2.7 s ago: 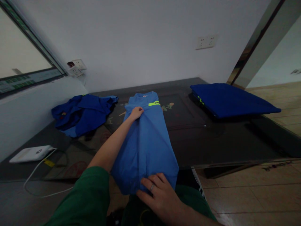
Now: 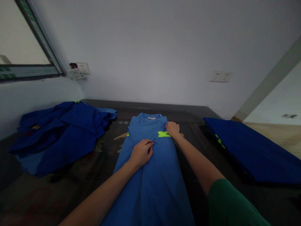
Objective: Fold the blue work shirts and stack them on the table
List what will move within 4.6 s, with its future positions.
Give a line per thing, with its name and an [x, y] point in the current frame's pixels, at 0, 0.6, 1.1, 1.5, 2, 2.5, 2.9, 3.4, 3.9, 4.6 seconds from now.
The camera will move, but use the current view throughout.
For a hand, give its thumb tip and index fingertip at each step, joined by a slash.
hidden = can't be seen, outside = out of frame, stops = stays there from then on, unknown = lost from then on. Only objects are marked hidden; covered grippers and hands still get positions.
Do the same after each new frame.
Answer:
light blue work shirt: [150, 169] [150, 172] [150, 172] [150, 170] [149, 169] [150, 169] [150, 172] [150, 176] [148, 179] [151, 206]
left hand: [151, 147]/[156, 145] [151, 146]/[155, 143] [152, 148]/[156, 143] [153, 147]/[156, 142] [151, 145]/[154, 143] [152, 146]/[154, 144] [159, 155]/[157, 143] [159, 156]/[157, 144] [159, 156]/[158, 144] outside
right hand: [167, 125]/[168, 126] [165, 122]/[166, 120] [158, 126]/[161, 122] [161, 123]/[163, 119] [138, 126]/[138, 124] [147, 117]/[146, 114] [152, 133]/[153, 127] [154, 130]/[156, 124] [166, 134]/[165, 128] outside

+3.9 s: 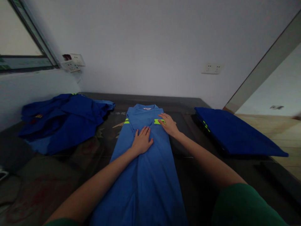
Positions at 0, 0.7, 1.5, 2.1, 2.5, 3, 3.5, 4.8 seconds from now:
light blue work shirt: [143, 157] [144, 170] [147, 173] [149, 179] [147, 172] [149, 176] [148, 171] [151, 199]
left hand: [153, 139]/[152, 130] outside outside [168, 185]/[175, 190] [160, 194]/[175, 194] outside outside outside
right hand: [159, 120]/[158, 116] outside outside outside outside outside outside outside

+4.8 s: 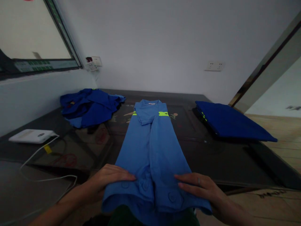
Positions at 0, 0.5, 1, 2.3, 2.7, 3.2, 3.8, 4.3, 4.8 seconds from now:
light blue work shirt: [152, 146] [155, 142] [157, 139] [153, 139] [154, 140] stops

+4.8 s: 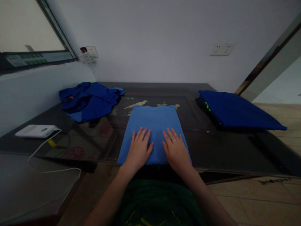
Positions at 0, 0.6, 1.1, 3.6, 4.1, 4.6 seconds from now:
light blue work shirt: [154, 133] [154, 133] [154, 133] [171, 124] [231, 88] [243, 105]
left hand: [150, 143]/[148, 132] [152, 134]/[153, 125] [144, 119]/[143, 113] [148, 104]/[148, 98] [201, 68]/[198, 57] [215, 92]/[211, 86]
right hand: [164, 143]/[164, 133] [167, 132]/[164, 123] [167, 121]/[169, 115] [196, 137]/[188, 129] unknown

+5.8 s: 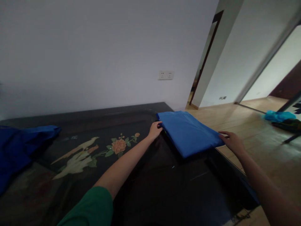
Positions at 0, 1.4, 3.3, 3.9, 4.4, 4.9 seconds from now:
light blue work shirt: [189, 132] outside stops
dark blue work shirt with reflective stripes: [16, 151] outside outside outside outside outside
left hand: [161, 129]/[162, 123] outside unknown
right hand: [218, 134]/[217, 133] [106, 206]/[103, 207] [159, 175]/[158, 163] outside/[127, 204] [158, 197]/[158, 192] outside

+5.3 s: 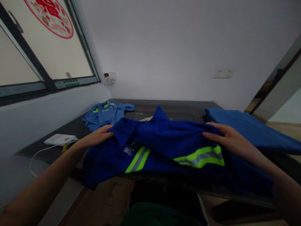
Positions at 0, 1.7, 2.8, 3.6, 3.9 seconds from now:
dark blue work shirt with reflective stripes: [169, 151] [173, 120] [161, 125] [153, 139] [146, 150]
left hand: [118, 134]/[120, 135] [104, 97]/[93, 93] [133, 104]/[133, 102] [118, 120]/[116, 118] [104, 132]/[105, 130]
right hand: [200, 133]/[194, 129] [213, 65]/[226, 42] [158, 94]/[157, 94] [153, 112]/[150, 107] [149, 122]/[152, 119]

